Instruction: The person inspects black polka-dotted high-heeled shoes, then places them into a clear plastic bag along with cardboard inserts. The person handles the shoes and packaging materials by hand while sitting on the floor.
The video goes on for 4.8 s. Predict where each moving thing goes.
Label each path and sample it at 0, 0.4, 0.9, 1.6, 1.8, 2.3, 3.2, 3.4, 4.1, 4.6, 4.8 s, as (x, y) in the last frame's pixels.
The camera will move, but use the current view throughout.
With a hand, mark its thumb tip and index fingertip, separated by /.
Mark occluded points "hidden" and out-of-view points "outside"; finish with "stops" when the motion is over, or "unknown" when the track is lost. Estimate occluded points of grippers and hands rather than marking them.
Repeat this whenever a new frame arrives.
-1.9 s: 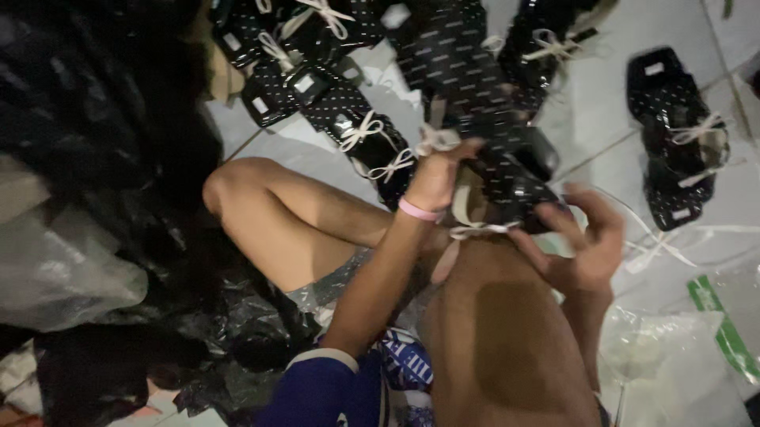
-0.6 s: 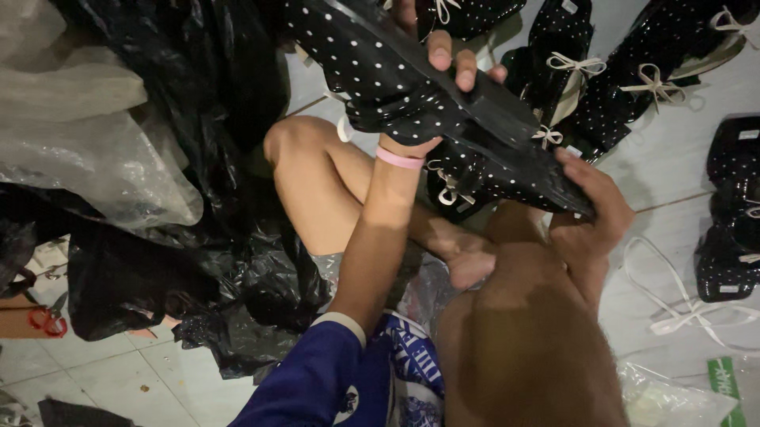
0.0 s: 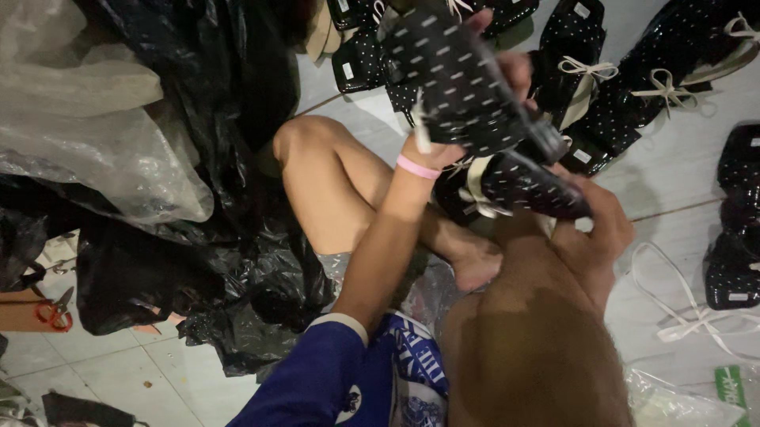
pair of black polka-dot shoes with white bows: (487, 119) (528, 98) (534, 93) (539, 100) (594, 99) (726, 170) (726, 159) stops
pair of black polka-dot shoes with white bows: (739, 216) (739, 216) (739, 216) (739, 216) (739, 216) (739, 216) outside (676, 194) (459, 126) (451, 130) (448, 130)
left hand: (449, 91)/(499, 22) (487, 123)/(450, 33) (428, 89)/(441, 15) (441, 102)/(452, 30) (572, 137)/(526, 43) (622, 233)/(630, 193) (621, 272)/(651, 215) (625, 236)/(660, 157) (334, 124)/outside (323, 123)/outside (318, 124)/outside
right hand: (557, 189)/(577, 175) (553, 170)/(550, 164) (561, 160)/(527, 156) (543, 166)/(530, 177) (580, 169)/(552, 177) (668, 218)/(711, 192) (700, 327)/outside (631, 275)/(732, 307) (584, 208)/(609, 203) (586, 213)/(601, 215) (587, 216)/(609, 222)

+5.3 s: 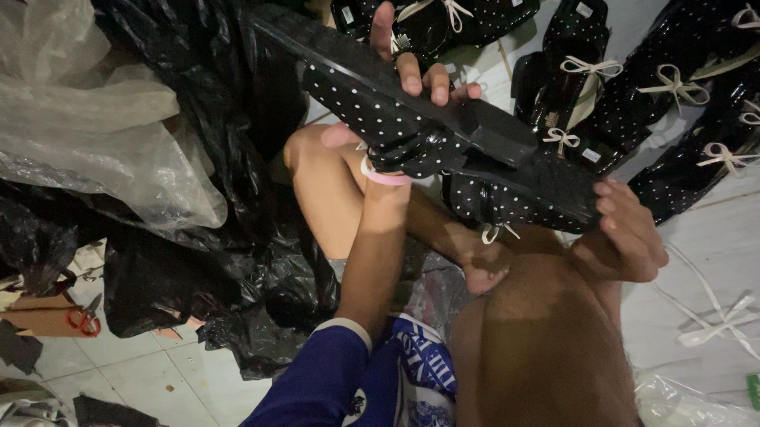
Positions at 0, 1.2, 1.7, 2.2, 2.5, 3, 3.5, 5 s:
pair of black polka-dot shoes with white bows: (439, 136) (510, 94) (497, 87) (482, 90) (477, 94) (487, 104) (487, 103) outside
pair of black polka-dot shoes with white bows: (476, 164) (476, 164) (476, 164) (476, 164) (476, 164) (476, 164) (476, 164) (553, 169)
left hand: (322, 143)/(389, 3) (492, 146)/(428, 39) (500, 120)/(407, 22) (489, 116)/(384, 25) (495, 146)/(371, 31) (499, 175)/(377, 28) (510, 171)/(395, 45) (530, 181)/(476, 132)
right hand: (593, 216)/(611, 218) (549, 181)/(533, 178) (541, 174)/(515, 160) (552, 177)/(514, 164) (548, 174)/(514, 165) (550, 175)/(519, 177) (545, 176)/(528, 181) (626, 355)/(665, 370)

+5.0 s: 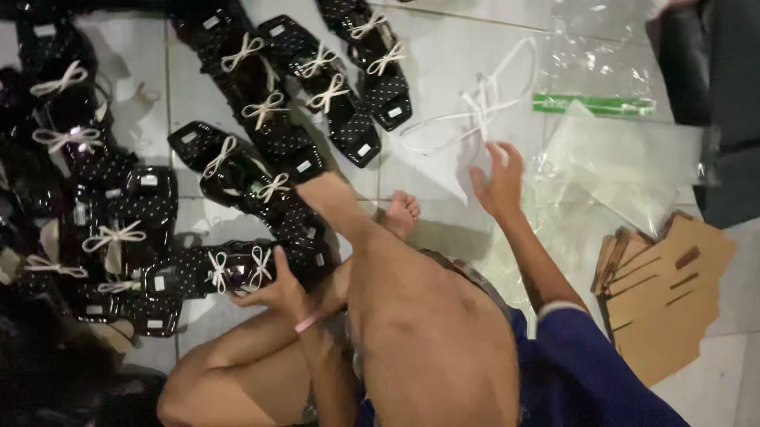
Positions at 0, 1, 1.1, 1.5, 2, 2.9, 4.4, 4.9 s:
pair of black polka-dot shoes with white bows: (232, 270) (251, 217) (103, 234) stops
clear plastic bag: (582, 213) (505, 43) outside (157, 323) (157, 323) (157, 323) outside outside
left hand: (277, 251)/(225, 288) (280, 218)/(240, 218) (279, 237)/(250, 234) outside outside outside (77, 379)/(77, 365) outside/(57, 415)
right hand: (475, 174)/(489, 149) (507, 23)/(514, 35) (427, 39)/(444, 56) (203, 364)/(137, 339) outside outside (110, 402)/(74, 399) (125, 324)/(147, 311)

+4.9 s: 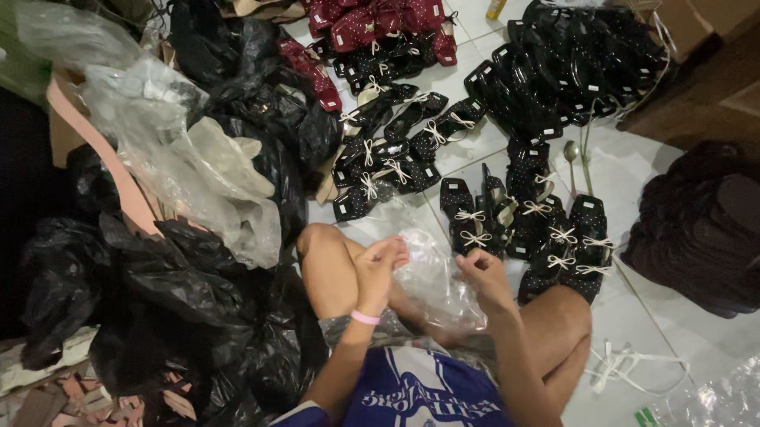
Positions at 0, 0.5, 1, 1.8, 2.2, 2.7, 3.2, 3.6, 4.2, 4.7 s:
clear plastic bag: (422, 261) (411, 261) (408, 257) (417, 257) (416, 248) (410, 248) (414, 249) (402, 244) (398, 218) (400, 235)
left hand: (397, 244)/(403, 240) (427, 266)/(431, 259) (419, 271)/(425, 256) (369, 244)/(383, 249) (366, 242)/(381, 240) (382, 241)/(385, 239) (369, 243)/(373, 237) (376, 262)/(364, 227) (378, 221)/(384, 196) (363, 243)/(372, 225)
right hand: (459, 260)/(469, 269) (431, 286)/(429, 274) (426, 288)/(422, 279) (492, 227)/(486, 232) (465, 222)/(465, 218) (457, 221)/(444, 219) (466, 253)/(460, 250) (452, 236)/(454, 226) (433, 242)/(461, 220) (462, 223)/(458, 220)

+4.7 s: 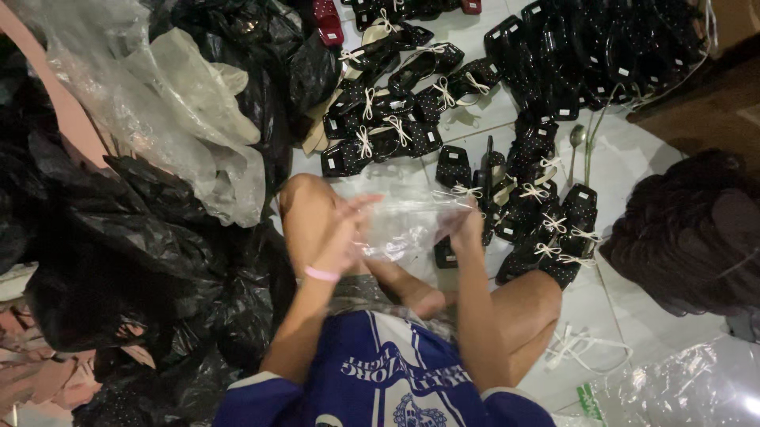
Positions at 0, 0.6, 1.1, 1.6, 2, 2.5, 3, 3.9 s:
clear plastic bag: (404, 211) (424, 202) (418, 197) (434, 188) (431, 229) (448, 220) (461, 196) (420, 196)
left hand: (364, 216)/(377, 197) (379, 158)/(387, 163) (376, 175)/(363, 151) (411, 172)/(420, 150) (452, 310)/(468, 293) (420, 247)/(382, 187) (452, 291)/(449, 266) (394, 165)/(399, 135)
right hand: (465, 203)/(461, 199) (460, 223)/(490, 205) (495, 211)/(486, 210) (452, 213)/(490, 191) (392, 200)/(417, 161) (429, 145)/(499, 123) (468, 116)/(551, 118) (431, 205)/(444, 174)

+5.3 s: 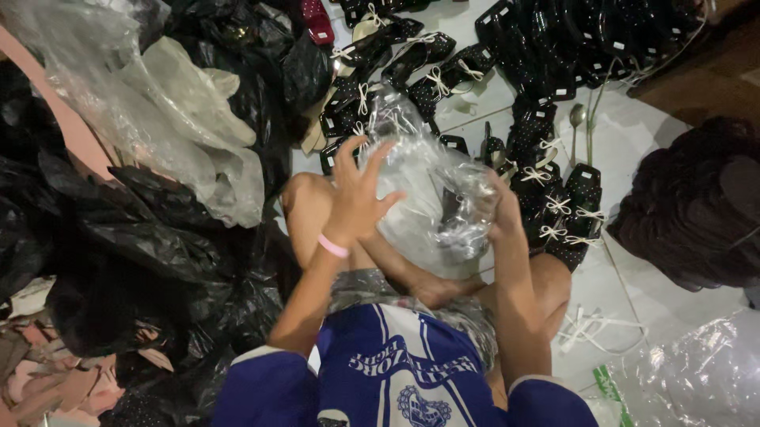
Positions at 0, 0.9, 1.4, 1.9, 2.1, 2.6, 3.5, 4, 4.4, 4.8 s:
clear plastic bag: (427, 184) (413, 197) (398, 227) (434, 229) (425, 193) stops
brown cardboard insert: hidden hidden outside outside outside outside (564, 231) (578, 320) (574, 310) (559, 275)
left hand: (399, 190)/(380, 148) (426, 264)/(428, 256) (421, 239)/(427, 200) (465, 218)/(463, 191) (498, 283)/(504, 264) (528, 338)/(534, 333) (465, 291)/(467, 284) (452, 295)/(478, 282) (459, 273)/(439, 247) (450, 246)/(445, 227)
right hand: (493, 177)/(482, 174) (464, 198)/(473, 184) (475, 223)/(473, 213) (595, 422)/outside outside outside (554, 274)/(544, 263) (546, 249)/(532, 238) (542, 249)/(531, 240) (574, 283)/(566, 275)

